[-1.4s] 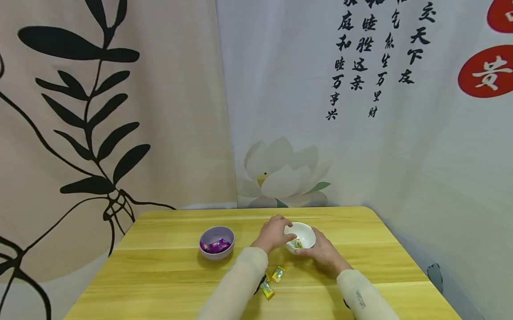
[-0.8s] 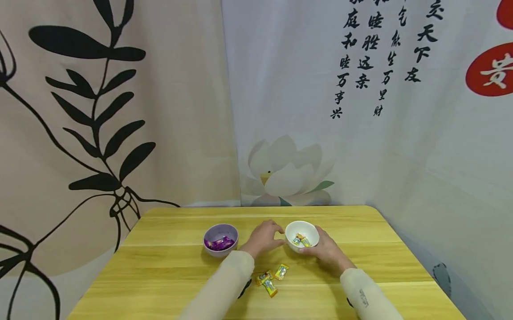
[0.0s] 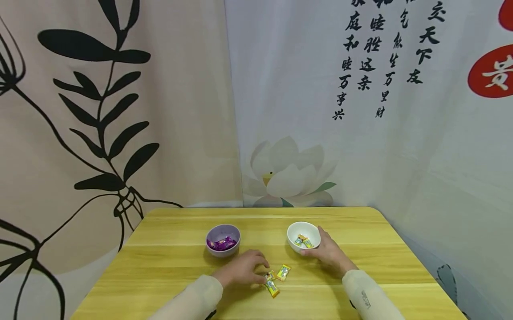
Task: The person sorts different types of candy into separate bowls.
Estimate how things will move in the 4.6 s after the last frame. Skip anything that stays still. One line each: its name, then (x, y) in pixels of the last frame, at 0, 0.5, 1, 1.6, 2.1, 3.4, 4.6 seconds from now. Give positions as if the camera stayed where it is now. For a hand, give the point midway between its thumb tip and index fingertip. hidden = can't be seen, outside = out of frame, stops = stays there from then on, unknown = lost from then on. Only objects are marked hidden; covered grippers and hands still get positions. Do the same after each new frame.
yellow wrapped candy: (273, 288) (273, 288) (273, 288) (273, 284) (273, 268) (301, 230) hidden
left hand: (264, 275) (264, 283) (266, 284) (266, 282) (267, 269) (294, 231) (276, 248)

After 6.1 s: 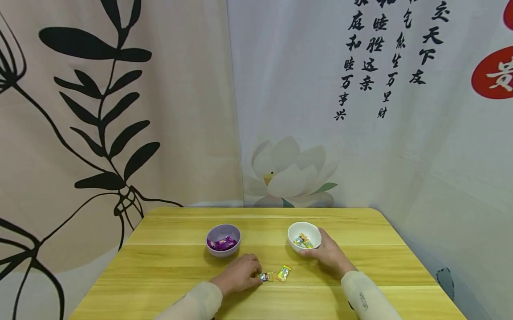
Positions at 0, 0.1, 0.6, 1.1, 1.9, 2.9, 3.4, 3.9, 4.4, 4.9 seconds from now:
yellow wrapped candy: (266, 276) (266, 276) (263, 274) (267, 267) (275, 257) (291, 229) (299, 224) (304, 239) (304, 239) hidden
left hand: (256, 278) (256, 278) (256, 276) (261, 270) (268, 259) (285, 233) (292, 228) (293, 228) (284, 245) (280, 269)

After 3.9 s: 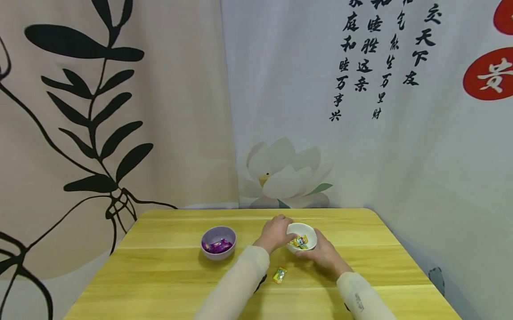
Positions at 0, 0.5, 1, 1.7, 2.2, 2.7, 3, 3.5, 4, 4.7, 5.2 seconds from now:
yellow wrapped candy: (280, 275) (280, 275) (280, 275) (279, 271) (281, 271) (277, 268) (275, 264) (278, 259) (281, 256) (286, 250) (281, 244)
left hand: (289, 229) (280, 246) (276, 271) (273, 275) (273, 273) (268, 270) (268, 266) (270, 261) (273, 259) (277, 251) (276, 247)

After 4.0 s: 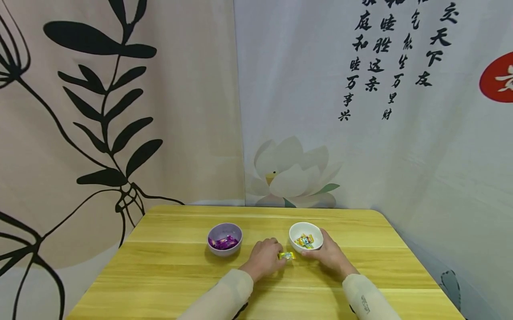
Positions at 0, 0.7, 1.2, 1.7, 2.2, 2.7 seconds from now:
yellow wrapped candy: (287, 255) (291, 249) (287, 243) (293, 229) (307, 245) hidden
left hand: (279, 257) (282, 250) (282, 246) (288, 230) (299, 230) (283, 226)

